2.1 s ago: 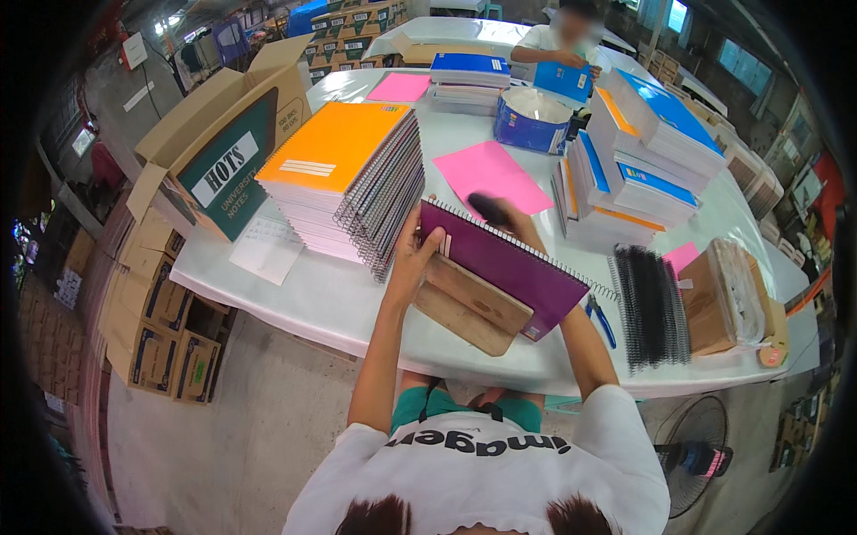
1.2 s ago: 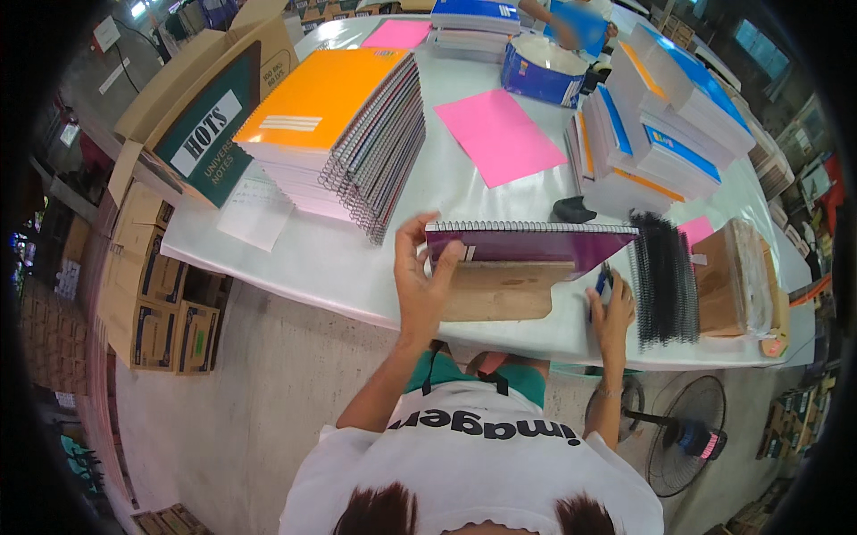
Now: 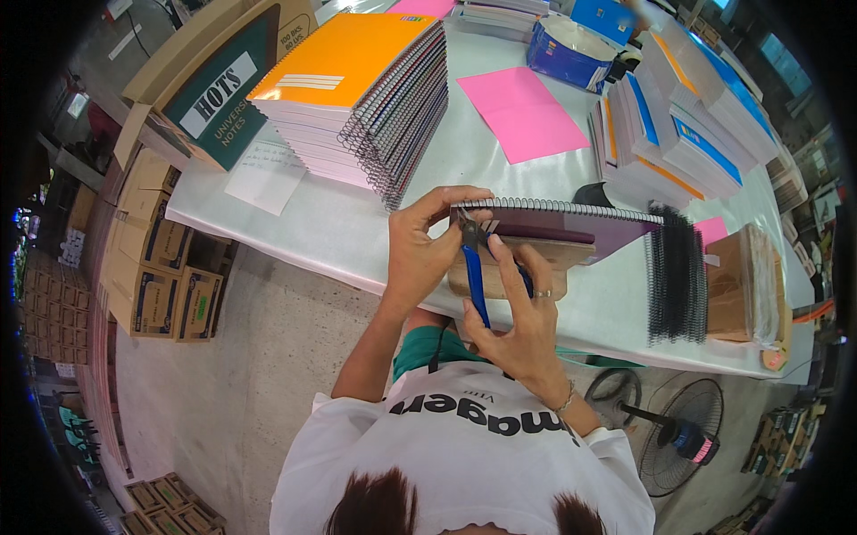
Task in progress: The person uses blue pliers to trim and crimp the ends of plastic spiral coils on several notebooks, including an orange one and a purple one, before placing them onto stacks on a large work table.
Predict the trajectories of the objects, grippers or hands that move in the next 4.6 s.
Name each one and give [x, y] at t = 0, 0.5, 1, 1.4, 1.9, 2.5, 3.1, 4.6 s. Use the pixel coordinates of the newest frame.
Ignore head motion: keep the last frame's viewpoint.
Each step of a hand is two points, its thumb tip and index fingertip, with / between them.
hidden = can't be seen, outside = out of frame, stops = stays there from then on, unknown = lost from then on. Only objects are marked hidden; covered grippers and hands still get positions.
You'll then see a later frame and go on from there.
purple spiral notebook: [553, 225] [556, 221] [550, 225] [514, 217] outside [350, 52] [352, 57] [361, 55]
blue pliers: [482, 257] [480, 267] [611, 274] stops
wooden stand: [525, 265] [525, 265] [525, 265] [525, 265] [525, 265] [525, 265] [525, 265] [541, 190]
left hand: [475, 220]/[482, 195] [465, 222]/[482, 196] [477, 225]/[475, 185] [465, 211]/[467, 173] [218, 54]/[202, 29] [257, 73]/[273, 65] [266, 79]/[279, 67] [330, 178]/[315, 165]
right hand: [472, 304]/[494, 241] [484, 326]/[489, 246] [628, 278]/[657, 264] [582, 199]/[567, 157] outside [410, 33]/[424, 30] [414, 26]/[452, 30] [463, 113]/[476, 94]

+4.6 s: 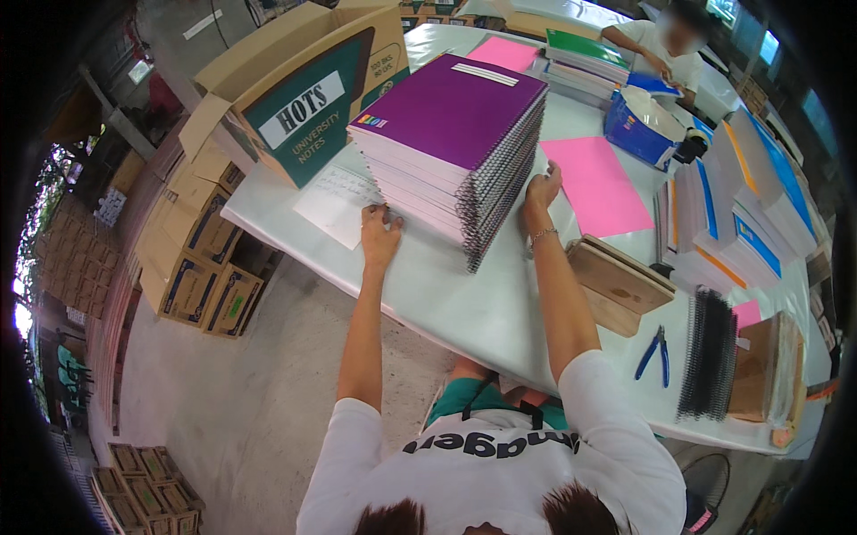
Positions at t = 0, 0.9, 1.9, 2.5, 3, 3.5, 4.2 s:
purple spiral notebook: [450, 107] [446, 112] [456, 132] stops
blue pliers: [656, 352] [656, 352] [651, 339] [637, 303] [528, 239] [479, 245] [467, 237]
tall stack of spiral notebooks: [451, 171] [448, 176] [455, 190] stops
left hand: [399, 222]/[386, 206] [378, 217]/[380, 206] [384, 259]/[381, 243] [354, 265]/[354, 243] [382, 247]/[372, 220] [421, 227]/[399, 204] [417, 216]/[409, 199]
right hand: [534, 177]/[548, 160] [525, 177]/[527, 164] [633, 343]/[665, 332] [658, 295]/[617, 289] [516, 251]/[536, 211] [473, 252]/[496, 212] [458, 238]/[481, 211]

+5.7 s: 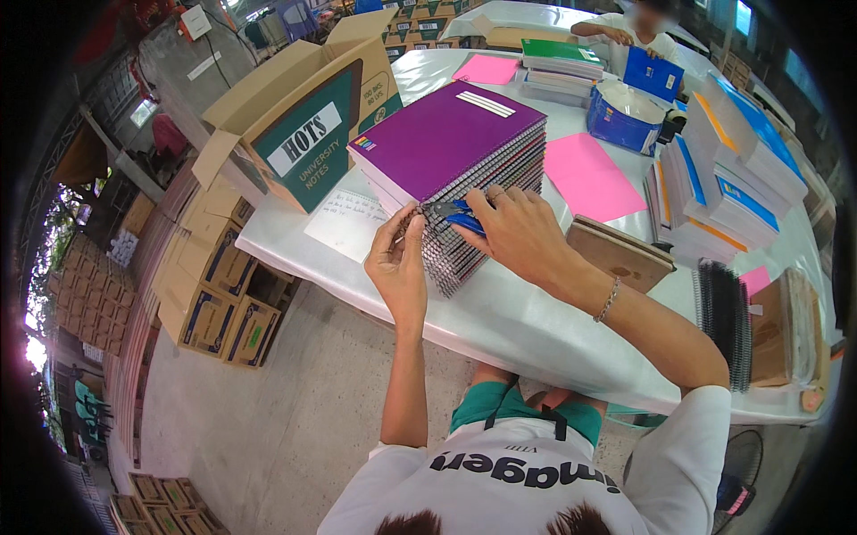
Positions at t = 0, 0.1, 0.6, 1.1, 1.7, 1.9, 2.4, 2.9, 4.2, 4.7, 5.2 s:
blue pliers: [458, 213] [455, 215] [455, 215] [471, 220] [456, 220] [465, 222] [464, 227] [461, 226] [465, 232] [480, 236] [468, 235]
bunch of black coil offcuts: hidden hidden hidden [406, 228] [406, 230] [396, 231] [409, 237] [407, 237] [411, 245] [401, 244] [413, 249]
left hand: [415, 219]/[408, 207] [415, 219]/[408, 207] [415, 216]/[410, 203] [386, 220]/[390, 208] [416, 218]/[412, 211] [401, 219]/[406, 214] [419, 224]/[414, 213] [419, 223]/[416, 214] [425, 232]/[419, 222] [407, 233]/[407, 221] [427, 236]/[423, 228]
right hand: [458, 227]/[479, 203] [456, 229]/[480, 208] [458, 230]/[480, 210] [471, 237]/[489, 210] [461, 238]/[483, 220] [464, 237]/[487, 216] [464, 241]/[483, 214] [465, 241]/[488, 227] [462, 245]/[481, 219] [473, 249]/[494, 226] [468, 247]/[487, 228]

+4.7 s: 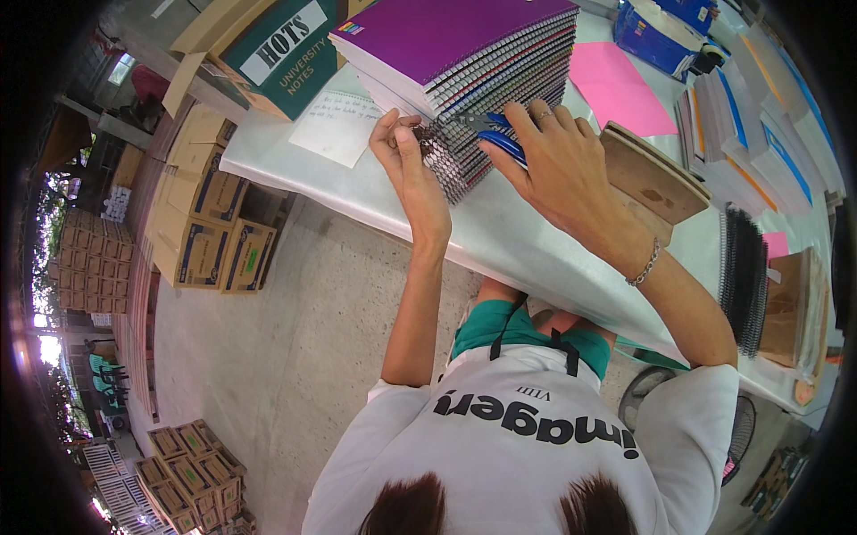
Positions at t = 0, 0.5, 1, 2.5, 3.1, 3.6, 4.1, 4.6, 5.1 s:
blue pliers: [497, 131] [481, 130] [488, 139] [487, 141] [492, 146] [511, 148] [485, 151] stops
bunch of black coil offcuts: [396, 140] [412, 146] [407, 150] [414, 160] [421, 164] stops
left hand: [404, 127]/[404, 113] [429, 129]/[425, 121] [413, 133]/[410, 121] [428, 140]/[424, 134] [440, 147]/[434, 136] [432, 148]/[425, 136] stops
right hand: [488, 146]/[514, 120] [480, 144]/[504, 124] [482, 153]/[507, 127] [481, 156]/[507, 141] [485, 160]/[506, 133] [500, 164]/[525, 139] [478, 165]/[499, 139] [480, 167]/[499, 140] [478, 162]/[502, 149]

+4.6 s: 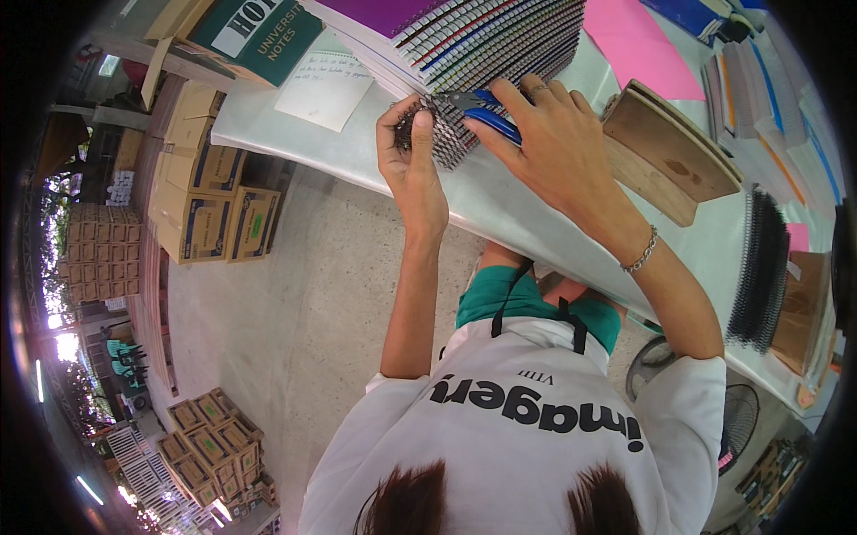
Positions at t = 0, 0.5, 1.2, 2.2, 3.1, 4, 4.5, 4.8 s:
bunch of black coil offcuts: [404, 132] [405, 132] [406, 130] [414, 134] [414, 137] stops
left hand: [420, 115]/[414, 97] [422, 113]/[414, 99] [422, 112]/[416, 98] [433, 113]/[428, 100] [437, 118]/[430, 108] [444, 124]/[435, 110] stops
right hand: [477, 129]/[500, 97] [475, 123]/[505, 108] [474, 122]/[501, 99] [475, 128]/[502, 100] [479, 136]/[503, 108] [481, 141]/[506, 116] [478, 140]/[507, 129] [478, 135]/[505, 112]

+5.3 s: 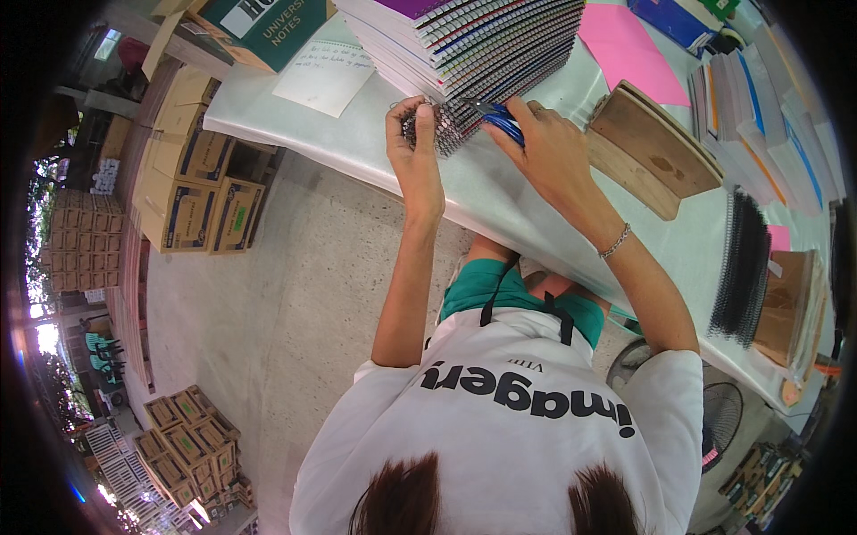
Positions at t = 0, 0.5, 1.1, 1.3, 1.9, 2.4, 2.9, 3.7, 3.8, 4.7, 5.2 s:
bunch of black coil offcuts: [408, 127] [424, 130] [423, 131] [423, 131] [423, 129] [413, 131] [428, 136] [429, 137] [429, 137] [427, 137] [413, 139]
left hand: [425, 107]/[423, 98] [447, 116]/[440, 105] [446, 116]/[439, 106] [445, 117]/[439, 106] [444, 114]/[438, 102] [428, 114]/[429, 106] [448, 122]/[442, 112] [453, 126]/[439, 113] [453, 126]/[442, 114] [450, 125]/[443, 115] [427, 120]/[428, 112]

